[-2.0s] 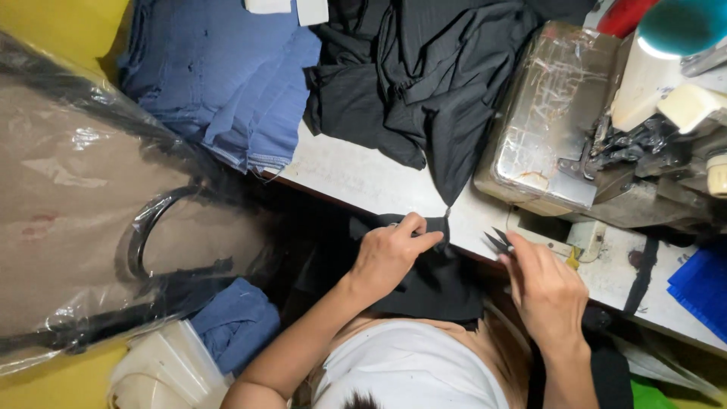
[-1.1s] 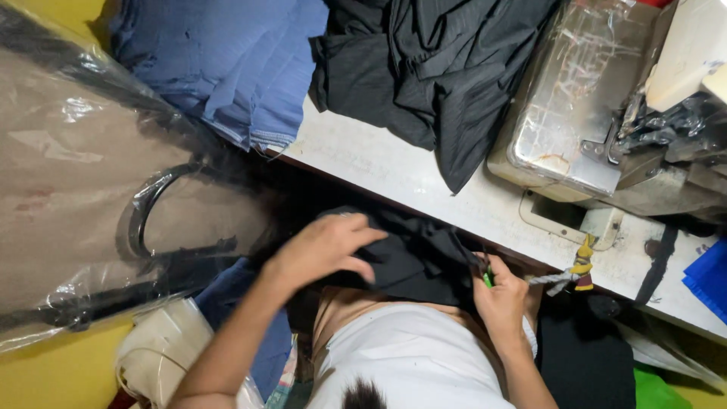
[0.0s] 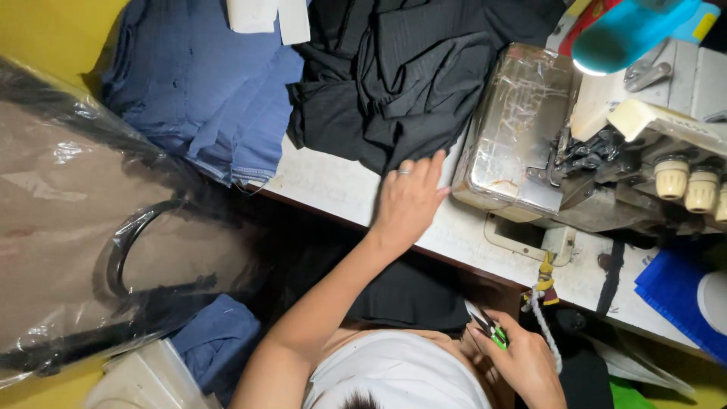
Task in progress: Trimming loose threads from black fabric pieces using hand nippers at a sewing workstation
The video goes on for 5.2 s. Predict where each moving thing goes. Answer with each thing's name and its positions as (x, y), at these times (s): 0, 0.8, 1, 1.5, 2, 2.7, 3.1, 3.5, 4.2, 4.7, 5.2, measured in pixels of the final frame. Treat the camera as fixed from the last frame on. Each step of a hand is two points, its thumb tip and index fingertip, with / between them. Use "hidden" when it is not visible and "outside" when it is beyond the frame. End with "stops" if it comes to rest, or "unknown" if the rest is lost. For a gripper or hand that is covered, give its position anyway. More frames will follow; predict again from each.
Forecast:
green-handled thread nippers: (491, 328) (438, 260) (479, 269) (461, 265) (479, 301) (491, 293) (483, 257) (457, 257) (454, 250) (442, 212) (417, 203)
black fabric piece: (423, 131) (395, 205) (391, 192) (384, 231) (393, 239) (393, 245) (376, 253) (371, 254) (356, 253) (322, 268) (301, 285)
left hand: (449, 193)/(440, 152) (414, 276)/(386, 275) (448, 210)/(447, 159) (396, 284)/(398, 280) (408, 295)/(424, 284) (392, 311)/(408, 307) (358, 322)/(380, 330) (351, 328)/(369, 335) (339, 339)/(352, 353) outside outside
right hand: (477, 331)/(483, 319) (438, 270)/(435, 249) (471, 272)/(484, 252) (458, 267)/(464, 245) (475, 306)/(485, 284) (482, 290)/(492, 265) (476, 259)/(486, 238) (459, 266)/(461, 247) (466, 259)/(458, 241) (448, 217)/(452, 204) (428, 211)/(426, 199)

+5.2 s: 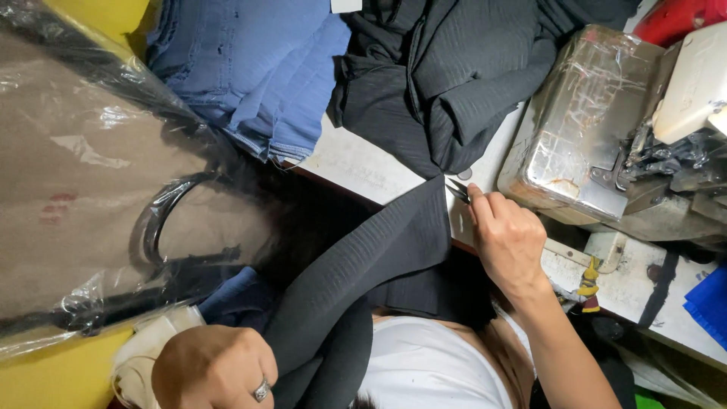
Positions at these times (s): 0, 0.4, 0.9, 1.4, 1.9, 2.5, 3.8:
green-handled thread nippers: (462, 193) (464, 196) (487, 222) (490, 280) (537, 268) (497, 256) (629, 218)
black fabric piece: (346, 273) (343, 275) (351, 298) (417, 292) (421, 273) (422, 306) (448, 266)
left hand: outside/(225, 390) (251, 408)/(227, 383) (307, 389)/outside (450, 278)/(457, 238) (348, 216)/(349, 209) (505, 305)/(494, 287) (522, 189)/(517, 178)
right hand: (473, 203)/(472, 189) (468, 205)/(471, 192) (478, 231)/(493, 205) (466, 282)/(464, 260) (512, 258)/(520, 257) (473, 269)/(471, 275) (573, 225)/(611, 196)

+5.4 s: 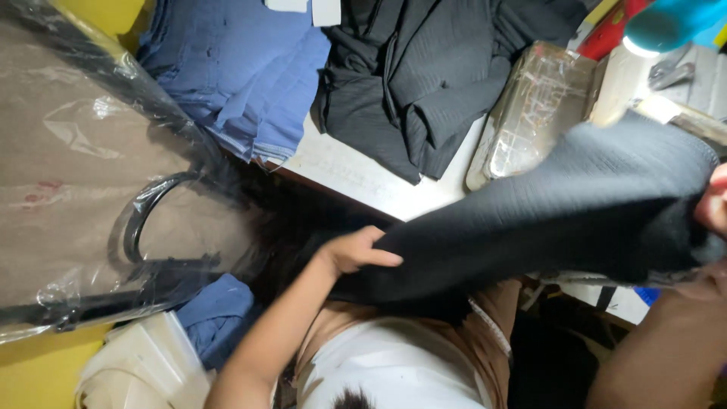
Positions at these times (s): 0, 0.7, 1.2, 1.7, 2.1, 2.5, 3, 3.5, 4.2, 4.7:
green-handled thread nippers: hidden hidden (484, 312) (466, 296) (483, 303) (491, 312) (448, 250) (439, 286) (419, 281) (421, 277)
black fabric piece: (534, 227) (517, 232) (386, 262) (384, 265) (419, 265) stops
black fabric piece: hidden hidden hidden (446, 113) (446, 113) (469, 141) (419, 227) (411, 241) (395, 251) (398, 251)
left hand: (405, 262)/(403, 253) (397, 262)/(396, 256) (297, 232)/(291, 214) (307, 236)/(303, 218) (419, 148)/(421, 136) (451, 183)/(455, 186) (404, 260)/(403, 256) (411, 270)/(408, 259) (394, 267)/(361, 280) (394, 276)/(367, 279)

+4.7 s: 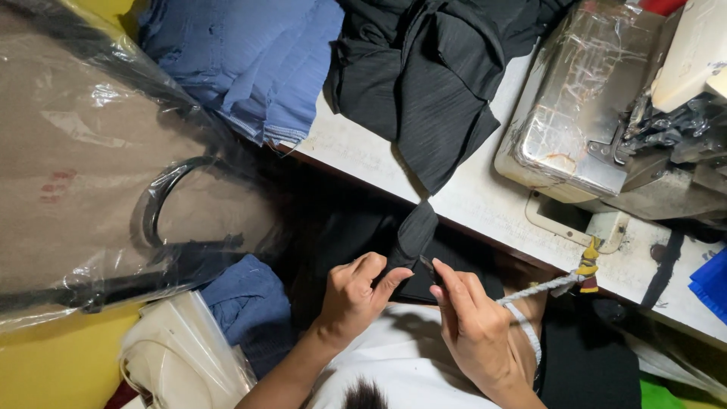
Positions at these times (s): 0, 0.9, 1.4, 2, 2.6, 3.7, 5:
green-handled thread nippers: (435, 276) (429, 204) (448, 285) (502, 278) (505, 292) (475, 246) (479, 257)
black fabric piece: (411, 248) (387, 250) (377, 259) (398, 252) (345, 248) stops
black fabric piece: (445, 123) (445, 123) (445, 123) (445, 123) (445, 123) (449, 197) (438, 240)
left hand: (406, 274)/(377, 276) (386, 265)/(384, 260) (329, 240)/(307, 249) (307, 250)/(319, 230) (468, 180)/(462, 146) (404, 260)/(433, 260) (445, 234)/(456, 233)
right hand: (438, 289)/(439, 261) (436, 213)/(439, 200) (429, 287)/(455, 276) (508, 280)/(510, 272) (480, 296)/(505, 271) (483, 257)/(484, 235) (447, 254)/(472, 236)

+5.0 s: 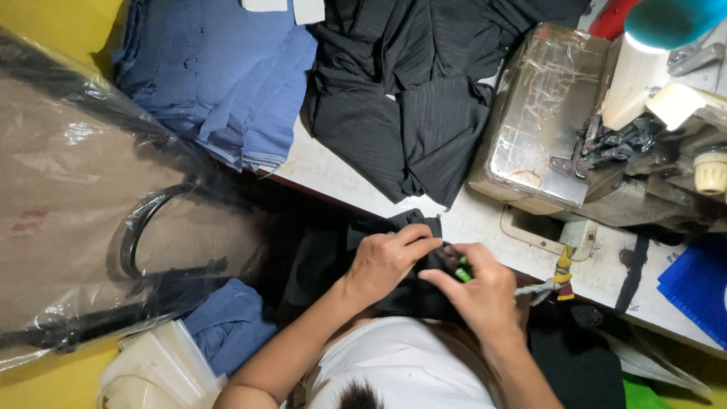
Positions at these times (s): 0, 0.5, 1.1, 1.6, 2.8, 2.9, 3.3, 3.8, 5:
green-handled thread nippers: (458, 267) (493, 297) (490, 297) (498, 315) (506, 242) (486, 228) (437, 207) (446, 226) (493, 295)
black fabric piece: (409, 256) (398, 272) (392, 277) (319, 260) (319, 260) (319, 260) (319, 260) (319, 260) hidden
black fabric piece: (441, 139) (441, 139) (441, 139) (416, 164) (434, 230) (439, 237) (423, 252) (416, 261) (376, 270)
left hand: (424, 247)/(435, 245) (315, 254)/(321, 250) (341, 250)/(352, 237) (427, 211)/(425, 220) (449, 267)/(455, 267) (445, 270)/(447, 269) (411, 262)/(409, 264) (411, 261)/(407, 263) (280, 261)/(296, 235)
right hand: (428, 266)/(450, 247) (481, 286)/(484, 301) (486, 301)/(496, 294) (473, 321)/(489, 278) (498, 241)/(512, 219) (482, 231)/(488, 209) (454, 210)/(443, 198) (431, 235)/(447, 209) (484, 286)/(484, 280)

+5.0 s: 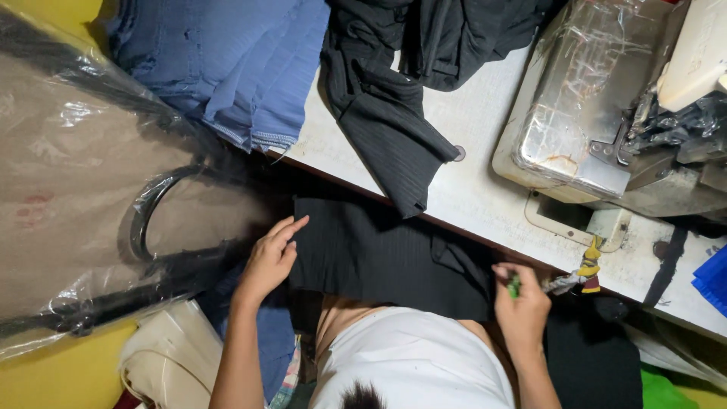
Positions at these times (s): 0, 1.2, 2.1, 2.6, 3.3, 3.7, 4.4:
green-handled thread nippers: (512, 284) (495, 299) (414, 201) (405, 202) (423, 128) (412, 148) (495, 285)
black fabric piece: (392, 259) (398, 295) (398, 295) (398, 295) (398, 295) (398, 295) hidden
black fabric piece: (392, 142) (402, 145) (402, 195) (406, 195) (395, 166) (392, 176) (395, 251)
left hand: (291, 245)/(307, 218) (394, 134)/(418, 107) (387, 266)/(399, 267) (377, 263)/(389, 266) (414, 195)/(408, 164) (414, 208)/(407, 174) (307, 220)/(308, 204)
right hand: (503, 274)/(503, 268) (483, 298)/(488, 274) (430, 207)/(416, 190) (422, 211)/(411, 193) (442, 140)/(435, 120) (401, 158)/(423, 110) (499, 282)/(497, 273)

